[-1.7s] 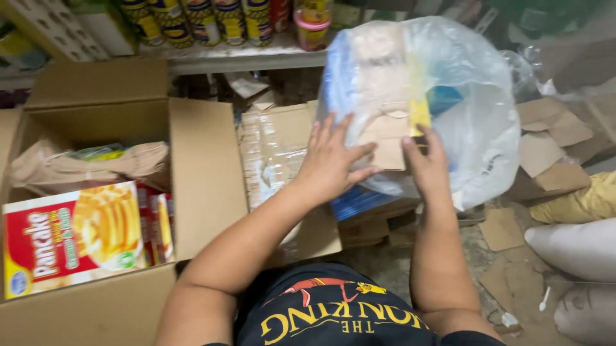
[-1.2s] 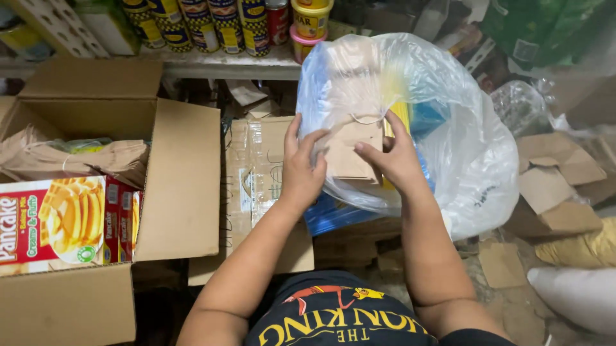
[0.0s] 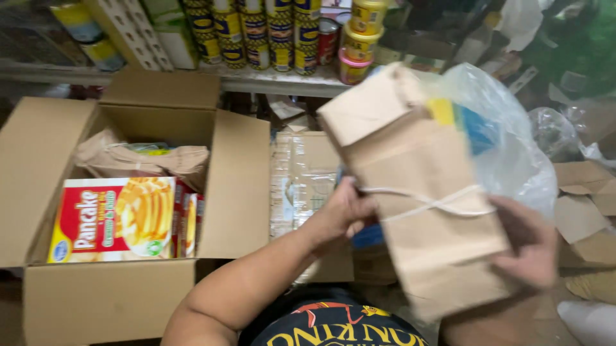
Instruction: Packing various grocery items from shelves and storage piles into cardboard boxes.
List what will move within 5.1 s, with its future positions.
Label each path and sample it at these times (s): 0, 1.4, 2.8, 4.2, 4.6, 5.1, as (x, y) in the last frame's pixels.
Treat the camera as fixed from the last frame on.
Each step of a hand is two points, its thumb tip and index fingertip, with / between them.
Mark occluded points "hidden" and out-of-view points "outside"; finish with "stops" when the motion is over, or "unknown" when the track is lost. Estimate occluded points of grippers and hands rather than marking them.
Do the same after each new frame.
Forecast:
tied bundle of brown paper bags: (419, 192) (81, 145) (138, 183) (156, 190) (158, 190) (156, 182)
left hand: (376, 201)/(381, 188) (148, 243)/(129, 216) (132, 163)/(121, 136) (138, 155)/(135, 158) (154, 176)/(141, 156) (156, 166)/(146, 150)
right hand: (500, 261)/(498, 198) (130, 174)/(122, 152) (162, 202)/(156, 182) (170, 204)/(161, 180) (159, 200)/(147, 180) (169, 199)/(160, 174)

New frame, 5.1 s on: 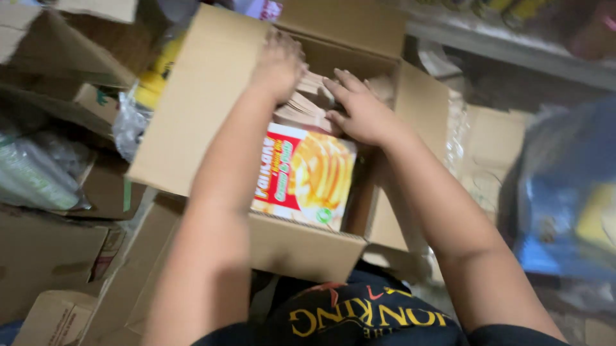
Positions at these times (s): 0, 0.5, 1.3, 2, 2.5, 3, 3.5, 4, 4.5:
tied bundle of brown paper bags: (310, 88) (341, 80) stops
pack of yellow straws: (599, 213) (599, 213) outside outside outside (593, 164) (496, 143) (501, 143) (474, 140)
pack of blue straws: (568, 240) (568, 240) (568, 240) (568, 240) (564, 240) (562, 227) (567, 232) outside outside
large translucent plastic bag: (568, 187) (568, 187) (568, 187) (568, 187) (568, 187) (568, 187) (568, 187) outside outside
left hand: (305, 67)/(294, 41) (467, 131)/(521, 96) outside outside outside (469, 197)/(478, 166) (414, 200)/(425, 174) (427, 189)/(426, 168) (420, 181)/(412, 170)
right hand: (334, 117)/(329, 83) (535, 215)/(539, 195) outside outside outside outside outside outside outside

